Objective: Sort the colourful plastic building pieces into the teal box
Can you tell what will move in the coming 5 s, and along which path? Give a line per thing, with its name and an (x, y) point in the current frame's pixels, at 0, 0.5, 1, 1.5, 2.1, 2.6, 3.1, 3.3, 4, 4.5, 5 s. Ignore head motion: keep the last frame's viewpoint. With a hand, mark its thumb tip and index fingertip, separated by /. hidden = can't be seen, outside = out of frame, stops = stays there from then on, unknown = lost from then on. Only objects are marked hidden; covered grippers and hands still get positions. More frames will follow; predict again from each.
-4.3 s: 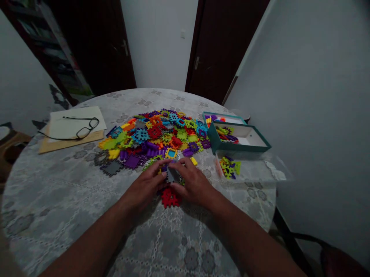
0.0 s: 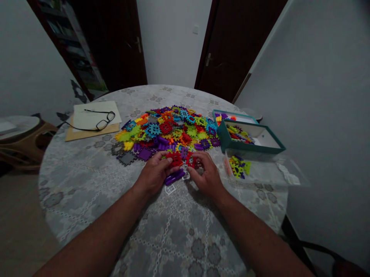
red toothed square pieces: (174, 159) (178, 163) (162, 153) (163, 155) (163, 155) (169, 171) (173, 182) (173, 186) (178, 192) (180, 191) (176, 195)
purple ribbed tube piece: (174, 178) (174, 178) (169, 180) (168, 181) (175, 173) (190, 164) (184, 167) (183, 164) (202, 175) (200, 174) (195, 178)
left hand: (174, 159)/(172, 155) (178, 164)/(180, 154) (161, 155)/(160, 146) (164, 156)/(163, 147) (164, 155)/(163, 148) (170, 167)/(174, 162) (185, 172)/(187, 174) (184, 172)/(186, 174) (191, 177)/(192, 178) (193, 178)/(192, 167) (191, 184)/(191, 176)
right hand: (190, 168)/(192, 157) (184, 172)/(182, 155) (178, 183)/(174, 177) (171, 188)/(169, 177) (174, 182)/(170, 172) (188, 169)/(186, 160) (183, 176)/(180, 165) (182, 179)/(176, 168) (207, 152)/(191, 163) (203, 155)/(190, 161) (197, 160)/(185, 162)

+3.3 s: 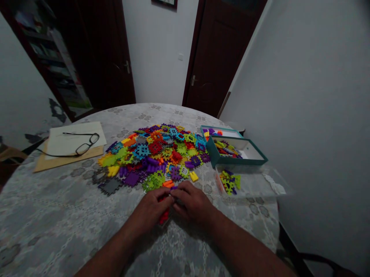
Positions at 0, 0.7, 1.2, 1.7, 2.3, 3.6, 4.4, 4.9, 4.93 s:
red toothed square pieces: (164, 215) (169, 221) (172, 220) (168, 225) (166, 215) (158, 204) (166, 195) (170, 198) (170, 196)
purple ribbed tube piece: (174, 190) (194, 200) (193, 199) (188, 205) (180, 189) (221, 133) hidden hidden hidden
left hand: (176, 196)/(179, 197) (184, 201)/(184, 202) (186, 202)/(184, 189) (184, 210)/(184, 199) (177, 195)/(177, 188) (164, 184)/(168, 188) (169, 191)/(168, 182) (170, 199)/(172, 179) (170, 198)/(172, 178)
right hand: (174, 204)/(168, 193) (198, 172)/(183, 185) (195, 176)/(182, 183) (189, 183)/(176, 185) (178, 190)/(172, 183) (215, 136)/(216, 135) (195, 160)/(192, 159) (168, 208)/(164, 194) (170, 206)/(165, 193)

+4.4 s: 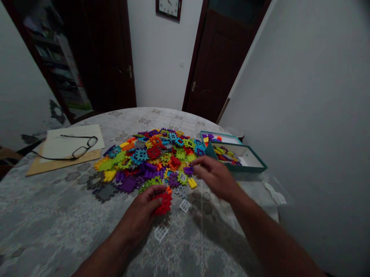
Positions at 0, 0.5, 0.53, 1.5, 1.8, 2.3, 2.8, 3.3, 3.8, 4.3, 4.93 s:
red toothed square pieces: (164, 202) (168, 206) (168, 205) (177, 192) (175, 189) (176, 192) (176, 196) (235, 154) hidden hidden hidden
lime green gear piece: (151, 184) (151, 184) (151, 184) (151, 184) (151, 184) (151, 184) (151, 184) (151, 184) (157, 189) hidden hidden
left hand: (167, 199)/(166, 189) (168, 208)/(170, 186) (168, 207)/(171, 185) (166, 189)/(164, 184) (164, 188)/(163, 183) (166, 191)/(168, 186) (175, 202)/(177, 193) (165, 194)/(165, 187) (160, 195)/(161, 188) (159, 197)/(162, 189) (167, 198)/(168, 192)
right hand: (195, 167)/(191, 165) (166, 217)/(161, 202) (167, 215)/(163, 201) (181, 194)/(181, 181) (184, 193)/(184, 180) (184, 193)/(184, 179) (176, 200)/(175, 185) (237, 159)/(232, 155) (247, 162)/(240, 156) (197, 187)/(191, 180) (192, 192)/(188, 183)

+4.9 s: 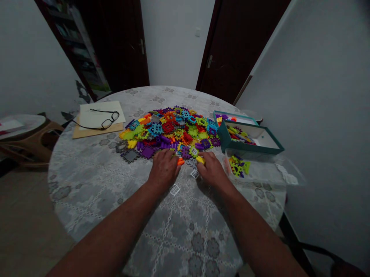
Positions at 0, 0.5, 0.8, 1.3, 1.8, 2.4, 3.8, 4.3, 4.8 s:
orange ribbed tube piece: (180, 162) (181, 162) (182, 164) (187, 161) (198, 162) (233, 114) hidden hidden hidden
yellow ribbed tube piece: (200, 159) (200, 158) (197, 159) (192, 162) (202, 162) (239, 111) hidden hidden hidden
lime green gear piece: hidden hidden hidden (158, 159) (172, 159) (171, 158) (175, 161) (175, 162) (172, 162)
lime square piece with white window: (194, 152) (194, 152) (194, 152) (194, 152) (194, 152) (194, 152) (197, 154) (191, 158) (185, 160)
left hand: (178, 165)/(180, 161) (176, 165)/(179, 164) (180, 165)/(180, 167) (185, 167)/(183, 165) (175, 163)/(175, 156) (167, 164)/(170, 156) (178, 167)/(175, 154) (171, 163)/(174, 155) (172, 155)/(172, 151)
right hand: (201, 163)/(197, 156) (198, 160)/(195, 163) (195, 161)/(191, 157) (184, 165)/(184, 154) (192, 168)/(191, 161) (230, 115)/(235, 110) (197, 156)/(193, 148) (192, 156)/(190, 152) (184, 161)/(181, 156)

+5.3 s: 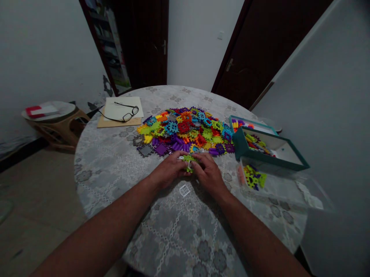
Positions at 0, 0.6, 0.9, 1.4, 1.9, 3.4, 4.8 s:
lime green gear piece: (188, 162) (187, 163) (197, 157) (185, 158) (180, 156) (176, 153) (180, 157)
lime square piece with white window: (183, 158) (176, 151) (180, 155) hidden hidden hidden hidden
purple toothed square piece: (198, 157) (198, 157) (198, 157) (199, 159) (200, 160) (183, 155) (186, 160)
left hand: (191, 163)/(189, 156) (174, 153)/(174, 143) (179, 158)/(181, 146) (186, 160)/(187, 150) (181, 157)/(181, 146) (185, 155)/(184, 146) (187, 159)/(187, 152)
right hand: (195, 163)/(191, 156) (191, 172)/(189, 170) (203, 161)/(200, 160) (196, 165)/(190, 162) (200, 164)/(202, 156) (206, 165)/(202, 162) (206, 156)/(204, 152)

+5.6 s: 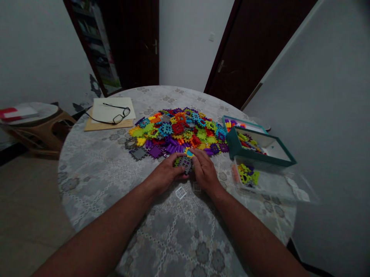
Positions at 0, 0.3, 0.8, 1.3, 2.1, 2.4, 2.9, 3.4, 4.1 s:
lime green gear piece: (177, 162) (172, 157) (173, 156) (176, 159) hidden hidden (189, 158) (188, 162) (192, 162)
yellow square piece with blue centre: (190, 153) (190, 151) (192, 155) (188, 160) (185, 162) (184, 161) (190, 166) stops
left hand: (187, 169)/(187, 156) (181, 163)/(179, 150) (183, 163)/(181, 150) (186, 165)/(184, 152) (183, 161)/(185, 151) (180, 165)/(183, 148) (185, 172)/(189, 153) (182, 173)/(191, 158) (188, 169)/(188, 154)
right hand: (193, 158)/(187, 151) (191, 162)/(187, 157) (196, 158)/(194, 157) (194, 158)/(195, 158) (188, 163)/(191, 166) (187, 165)/(191, 156) (192, 170)/(193, 159) (190, 172)/(187, 156) (191, 173)/(192, 164)

